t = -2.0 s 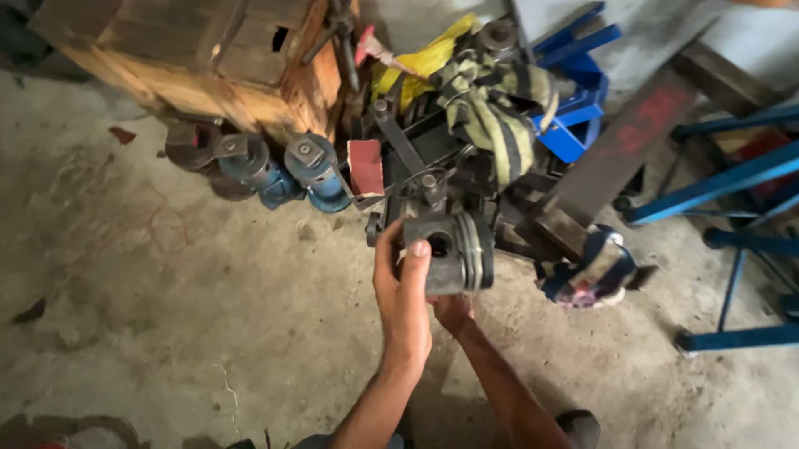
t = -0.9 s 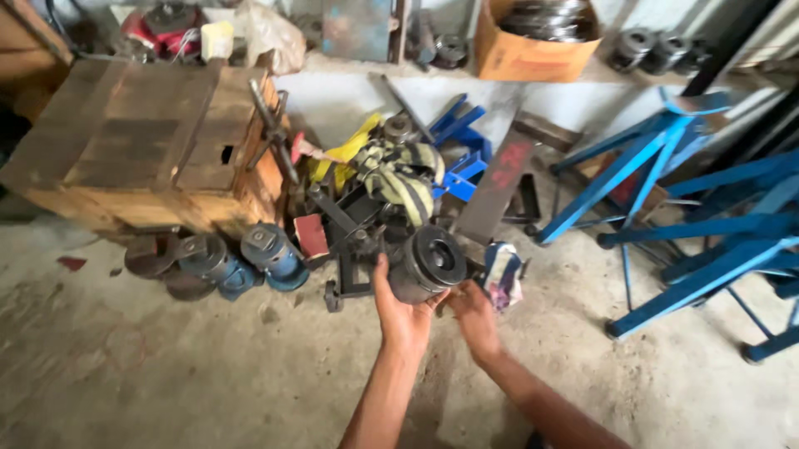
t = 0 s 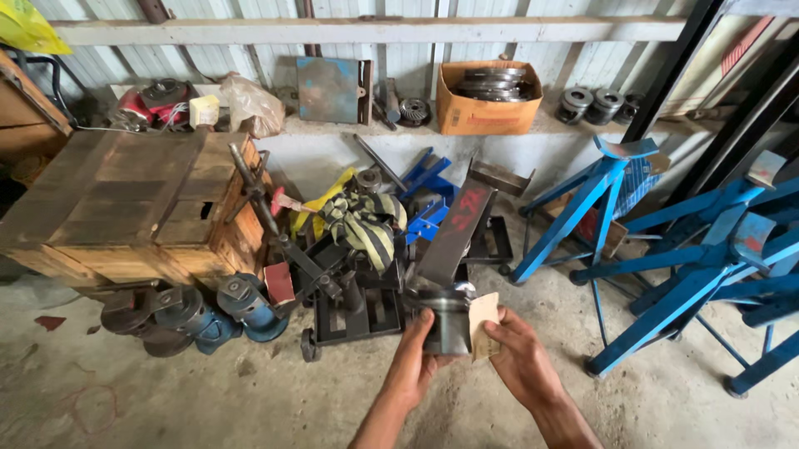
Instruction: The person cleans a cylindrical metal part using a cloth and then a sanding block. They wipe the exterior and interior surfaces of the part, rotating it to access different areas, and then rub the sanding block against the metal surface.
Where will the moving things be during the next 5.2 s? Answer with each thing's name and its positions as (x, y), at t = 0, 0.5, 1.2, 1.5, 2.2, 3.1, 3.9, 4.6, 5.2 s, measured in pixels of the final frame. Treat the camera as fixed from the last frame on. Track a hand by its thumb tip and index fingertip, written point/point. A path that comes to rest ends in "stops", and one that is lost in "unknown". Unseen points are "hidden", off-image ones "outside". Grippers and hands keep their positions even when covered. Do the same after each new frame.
metal engine piston: (443, 324) (428, 311) (443, 325) (442, 324) (437, 321) (441, 322) (441, 325) (445, 324) (442, 331)
small piece of sandpaper, red with tan backing: (483, 326) (491, 304) (484, 302) (495, 304) (473, 311) (474, 313) (472, 315) (476, 315) (470, 319)
left hand: (425, 311)/(442, 311) (405, 312)/(429, 299) (417, 314)/(439, 312) (413, 314)/(438, 313) (418, 314)/(431, 299) (425, 315)/(432, 301) (443, 333)/(431, 307) (433, 317)/(438, 308) (456, 335)/(437, 308)
right hand: (492, 321)/(486, 322) (500, 310)/(497, 284) (476, 329)/(485, 301) (491, 321)/(510, 285) (484, 326)/(477, 315) (479, 323)/(478, 314) (475, 329)/(473, 318) (472, 322)/(470, 313) (467, 332)/(464, 320)

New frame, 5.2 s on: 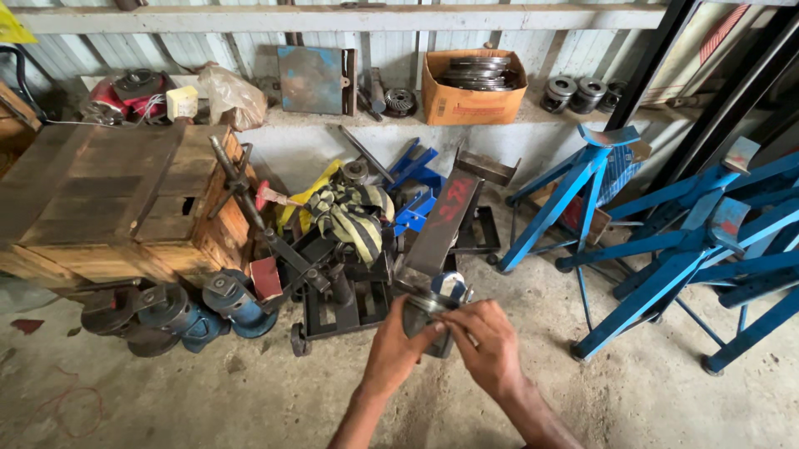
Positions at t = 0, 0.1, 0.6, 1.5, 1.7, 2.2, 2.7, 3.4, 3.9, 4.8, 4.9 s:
left hand: (441, 326)/(422, 300) (447, 327)/(425, 301) (438, 323)/(416, 296) (403, 310)/(413, 288) (404, 310)/(413, 285) (409, 309)/(411, 287) (424, 317)/(418, 291) (421, 307)/(407, 292) (405, 308)/(414, 290) (413, 317)/(403, 283) (419, 318)/(411, 287)
right hand: (451, 323)/(448, 312) (446, 326)/(442, 315) (454, 317)/(453, 308) (464, 307)/(461, 299) (464, 311)/(462, 305) (465, 308)/(462, 302) (451, 317)/(452, 307) (451, 311)/(451, 302) (458, 308)/(458, 300) (449, 316)/(447, 306) (446, 317)/(447, 308)

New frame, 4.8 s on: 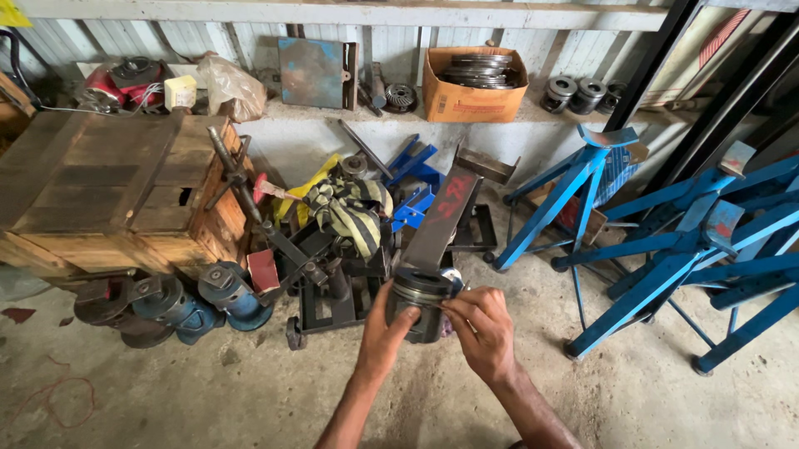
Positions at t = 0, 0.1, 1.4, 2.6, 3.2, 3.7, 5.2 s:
metal engine piston: (418, 304) (423, 308) (421, 305) (432, 316) (433, 316) (436, 316) (409, 295)
left hand: (412, 312)/(402, 279) (417, 313)/(409, 282) (427, 312)/(407, 278) (440, 341)/(418, 277) (443, 340)/(421, 279) (442, 341)/(425, 282) (425, 315)/(374, 264)

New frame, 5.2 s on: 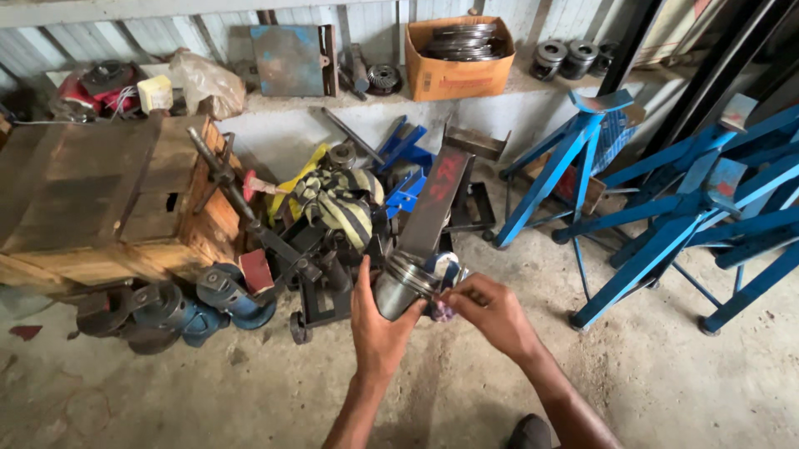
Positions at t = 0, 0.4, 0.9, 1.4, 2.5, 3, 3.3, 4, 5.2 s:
small piece of sandpaper, red with tan backing: (452, 287) (455, 288) (474, 299) (473, 286) (426, 302) (423, 311) (419, 308) (418, 308) (433, 302)
left hand: (422, 305)/(365, 258) (421, 305)/(370, 261) (420, 305)/(371, 262) (398, 295)/(363, 263) (409, 297)/(380, 269) (409, 298)/(384, 271) (411, 298)/(384, 272) (416, 298)/(386, 276) (421, 300)/(383, 275)
right hand: (453, 296)/(450, 295) (467, 289)/(457, 285) (478, 287)/(461, 279) (471, 300)/(457, 281) (430, 320)/(437, 291) (423, 326)/(431, 301) (422, 324)/(425, 296) (424, 320)/(420, 304) (432, 305)/(432, 293)

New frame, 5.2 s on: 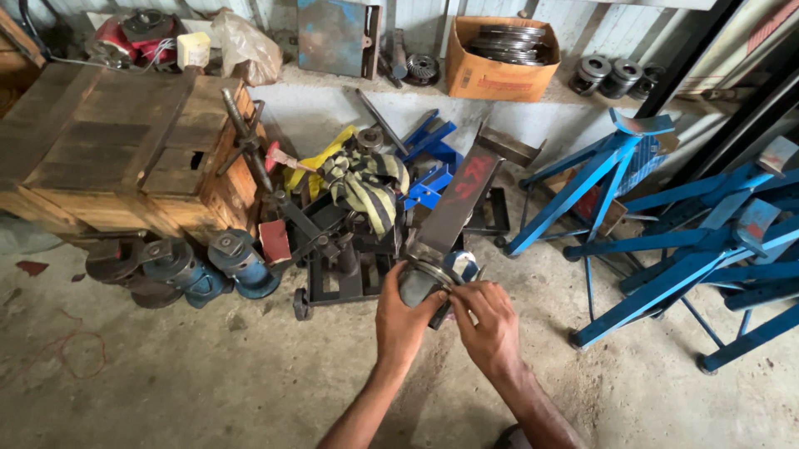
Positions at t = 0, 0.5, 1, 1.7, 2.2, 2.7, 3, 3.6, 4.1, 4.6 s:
small piece of sandpaper, red with tan backing: (456, 297) (451, 298) (469, 304) (473, 296) (472, 294) (478, 292) (464, 297) (471, 294) stops
left hand: (442, 292)/(405, 263) (433, 294)/(400, 265) (443, 296)/(408, 264) (424, 288)/(412, 265) (414, 283)/(419, 269) (407, 281)/(420, 269) (433, 290)/(416, 266) (415, 283)/(419, 270) (426, 294)/(415, 262) (436, 301)/(406, 263)
right hand: (454, 300)/(456, 287) (452, 303)/(451, 291) (460, 301)/(463, 294) (469, 299)/(472, 292) (471, 296)/(473, 288) (473, 295)/(475, 288) (463, 303)/(463, 294) (475, 300)/(476, 293) (481, 301)/(482, 296) (473, 303)/(474, 297)

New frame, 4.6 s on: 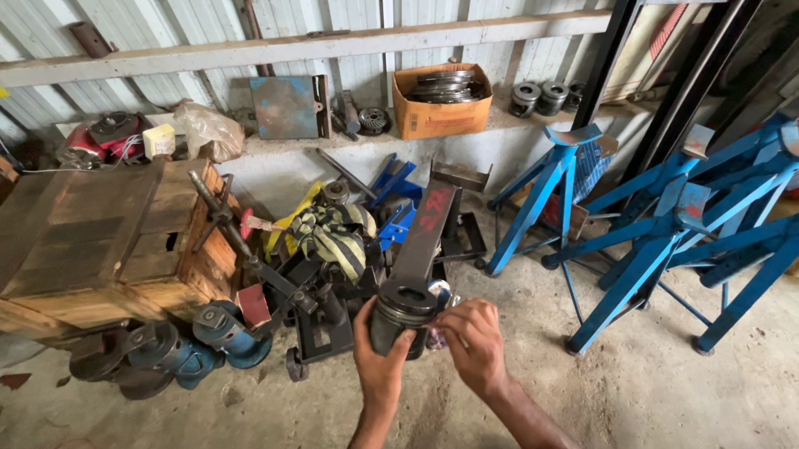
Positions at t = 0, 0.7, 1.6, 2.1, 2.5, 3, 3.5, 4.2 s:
left hand: (410, 331)/(378, 301) (404, 331)/(381, 301) (389, 329)/(388, 303) (382, 323)/(396, 304) (385, 324)/(401, 306) (385, 324)/(397, 308) (378, 323)/(408, 313) (389, 325)/(390, 308)

